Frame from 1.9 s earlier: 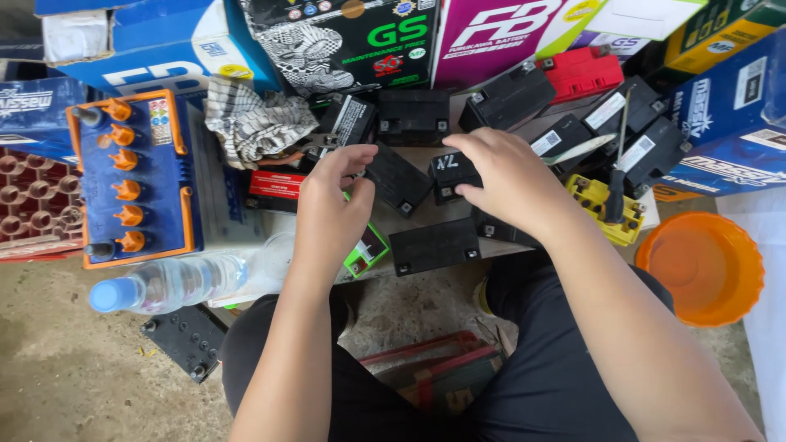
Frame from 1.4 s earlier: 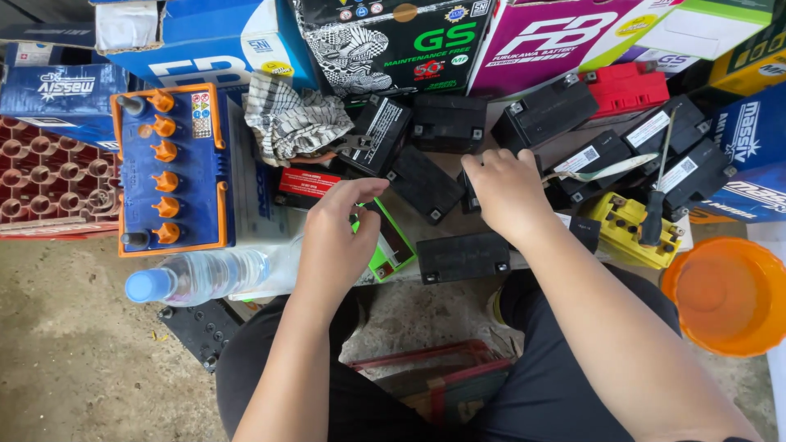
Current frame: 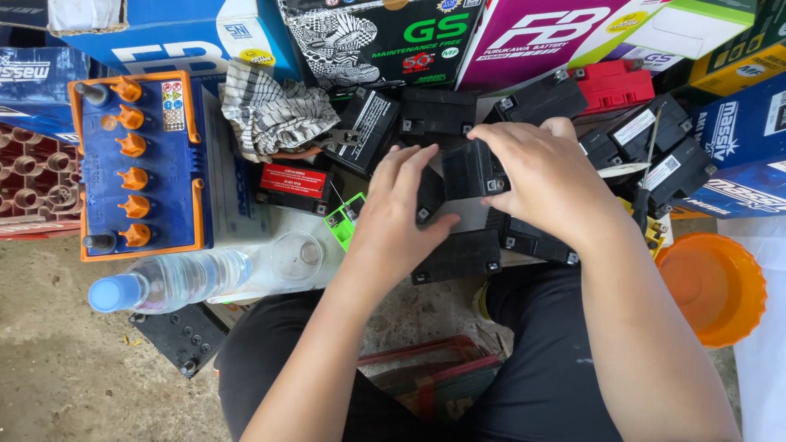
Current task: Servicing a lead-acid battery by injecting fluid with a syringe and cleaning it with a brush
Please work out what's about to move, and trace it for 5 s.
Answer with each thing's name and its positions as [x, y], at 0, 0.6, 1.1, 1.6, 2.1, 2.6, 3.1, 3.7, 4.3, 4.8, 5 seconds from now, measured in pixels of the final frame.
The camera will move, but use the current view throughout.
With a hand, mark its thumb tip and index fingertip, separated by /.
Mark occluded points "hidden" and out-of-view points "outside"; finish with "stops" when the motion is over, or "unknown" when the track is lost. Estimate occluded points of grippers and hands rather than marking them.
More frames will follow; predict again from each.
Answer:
small black battery with white handwritten mark: [476, 171] [455, 234] [446, 253] [457, 247] stops
white and green toothbrush: [621, 169] [621, 169] [621, 169] [582, 177] [594, 156] [487, 278] [457, 307] [511, 283] [439, 288] [464, 306] [472, 313]
left hand: [453, 225]/[434, 142] [453, 265]/[453, 172] [436, 292]/[433, 200] [443, 291]/[427, 222] [439, 313]/[413, 190] [423, 309]/[422, 218] [425, 301]/[418, 220] [423, 300]/[418, 218] stops
right hand: [489, 206]/[475, 127] [474, 271]/[422, 173] [469, 295]/[418, 189] [622, 190]/[598, 152] [616, 165]/[610, 149] [516, 342]/[513, 301] [470, 360]/[471, 328] [513, 338]/[518, 309] [462, 348]/[457, 311] [483, 363]/[483, 336] [491, 367]/[492, 342]

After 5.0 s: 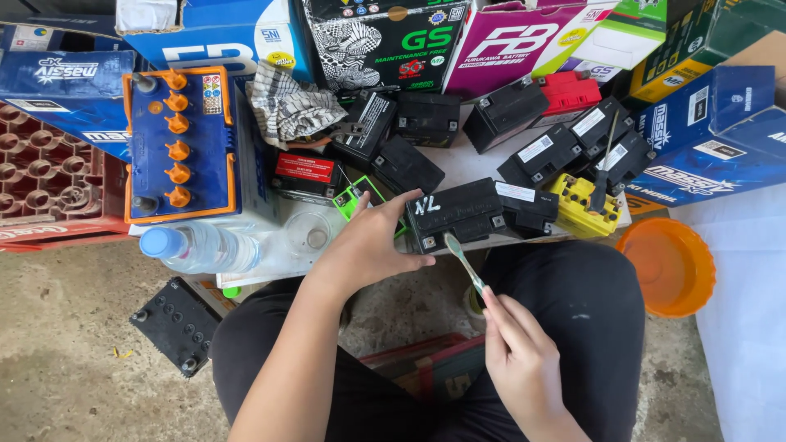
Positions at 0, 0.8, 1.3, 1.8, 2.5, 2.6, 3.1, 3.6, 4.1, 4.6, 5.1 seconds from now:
small black battery with white handwritten mark: [456, 216] [457, 216] [460, 218] [460, 219] [470, 220] [471, 225] [460, 211] stops
white and green toothbrush: [469, 268] [482, 263] [513, 256] [504, 250] [514, 260] [516, 265] [501, 229] [483, 227] [466, 231] [486, 218] [526, 211]
left hand: [422, 265]/[418, 192] [430, 269]/[420, 162] [442, 262]/[451, 183] [444, 263]/[453, 181] [454, 255]/[447, 181] [468, 259]/[449, 189] [461, 249]/[435, 180] [456, 247]/[439, 184] [458, 247]/[409, 177] [460, 252]/[412, 183] [462, 252]/[415, 183]
right hand: [488, 316]/[487, 291] [497, 305]/[496, 275] [514, 293]/[520, 267] [500, 296]/[508, 262] [513, 302]/[519, 262] [515, 309]/[519, 268] [505, 271]/[498, 235] [503, 287]/[490, 242] [487, 292]/[472, 243] [504, 274]/[486, 222] [540, 270]/[526, 221]

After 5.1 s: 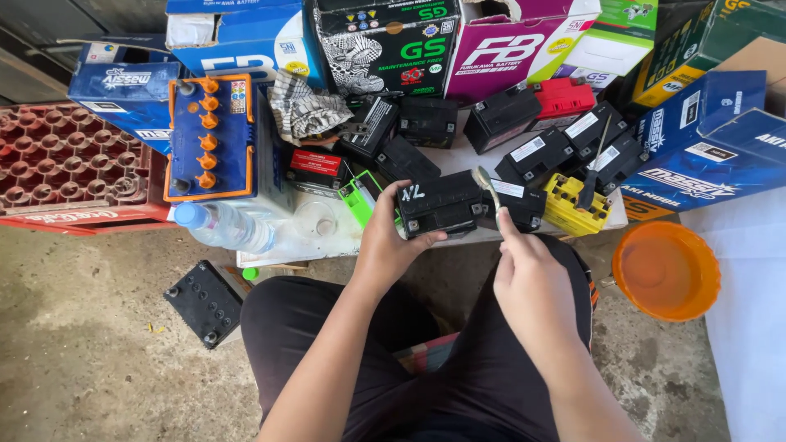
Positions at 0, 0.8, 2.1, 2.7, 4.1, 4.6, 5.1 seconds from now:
small black battery with white handwritten mark: [442, 205] [439, 202] [462, 207] [478, 198] [438, 206] [435, 207] [442, 210]
white and green toothbrush: [494, 199] [443, 231] [517, 242] [536, 237] [484, 227] [488, 231] [545, 231]
left hand: [446, 241]/[407, 179] [440, 237]/[407, 183] [457, 247]/[448, 154] [482, 239]/[452, 159] [451, 242]/[417, 184] [450, 241]/[413, 184] [414, 264]/[380, 195]
right hand: [512, 256]/[501, 212] [472, 287]/[458, 246] [508, 281]/[521, 253] [522, 279]/[536, 249] [509, 289]/[497, 247] [510, 287]/[499, 246] [537, 278]/[551, 248]

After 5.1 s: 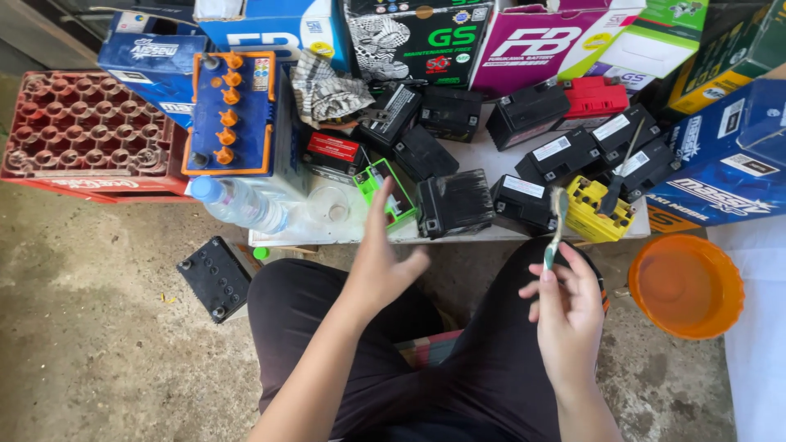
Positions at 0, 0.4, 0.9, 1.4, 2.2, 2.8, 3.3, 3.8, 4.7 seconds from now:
white and green toothbrush: [556, 230] [537, 202] [496, 208] [487, 202] [485, 214] [489, 228] [493, 228] [485, 200] [453, 216]
left hand: [419, 255]/[389, 183] [387, 202]/[374, 183] [448, 233]/[409, 162] [459, 233]/[435, 163] [456, 234]/[436, 167] [456, 232]/[437, 167] [459, 232]/[437, 168] [459, 232]/[437, 167] [454, 234]/[404, 143]
right hand: [545, 277]/[561, 247] [546, 217]/[550, 202] [514, 243]/[506, 214] [507, 251]/[501, 212] [505, 270]/[498, 230] [511, 288]/[502, 247] [506, 270]/[499, 233] [505, 254]/[497, 214] [472, 280]/[468, 235]

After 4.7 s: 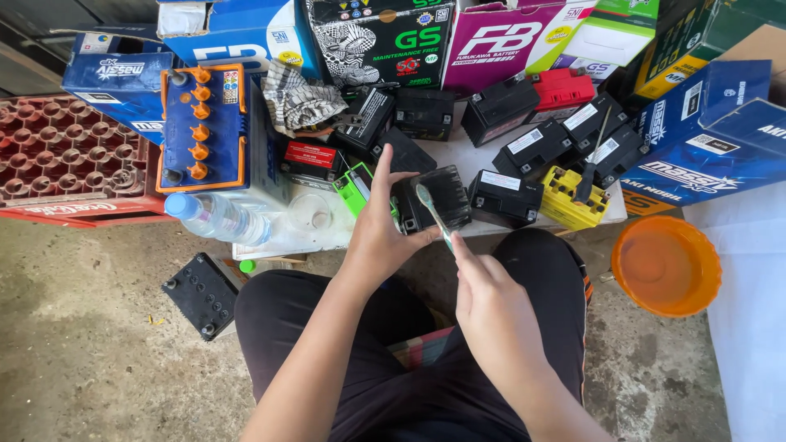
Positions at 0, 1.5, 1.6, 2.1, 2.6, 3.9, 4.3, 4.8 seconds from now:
white and green toothbrush: [437, 219] [496, 239] [515, 222] [519, 195] [506, 184] [539, 198] stops
small clear syringe: [360, 187] [360, 187] [360, 187] [373, 190] [377, 212] [707, 292] [703, 278] [685, 278]
left hand: [441, 236]/[386, 149] [378, 218]/[365, 195] [388, 216]/[374, 192] [383, 220]/[380, 202] [380, 241]/[372, 224] [635, 319]/[634, 312] [623, 297]/[629, 293] [598, 290]/[591, 301]
right hand: [461, 280]/[454, 236] [509, 287]/[533, 251] [524, 266]/[540, 239] [524, 211]/[525, 193] [517, 200]/[516, 185] [609, 327]/[635, 314] [623, 301]/[636, 297] [607, 304]/[618, 299]

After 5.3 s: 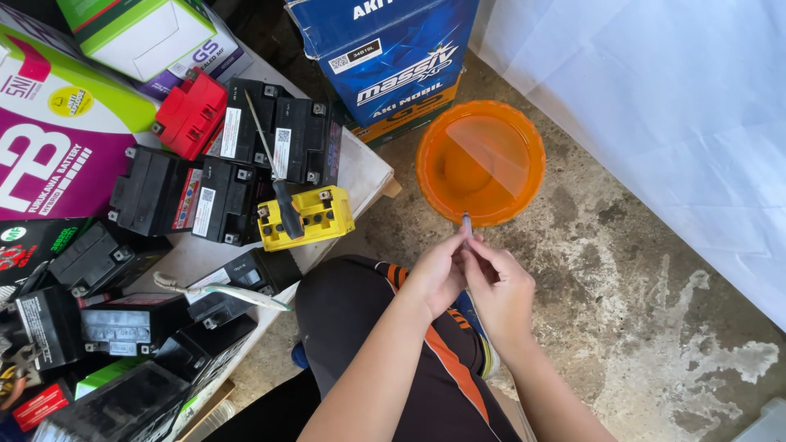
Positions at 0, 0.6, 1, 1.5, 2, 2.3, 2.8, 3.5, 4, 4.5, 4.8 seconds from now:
right hand: [467, 253]/[469, 239] [471, 258]/[475, 247] [471, 265]/[475, 256] [462, 274]/[465, 266] [464, 269]/[469, 259] [466, 261]/[470, 254] [461, 257]/[468, 249] [464, 263]/[468, 254] [464, 265]/[470, 256] [463, 271]/[469, 263] [465, 277]/[470, 271]

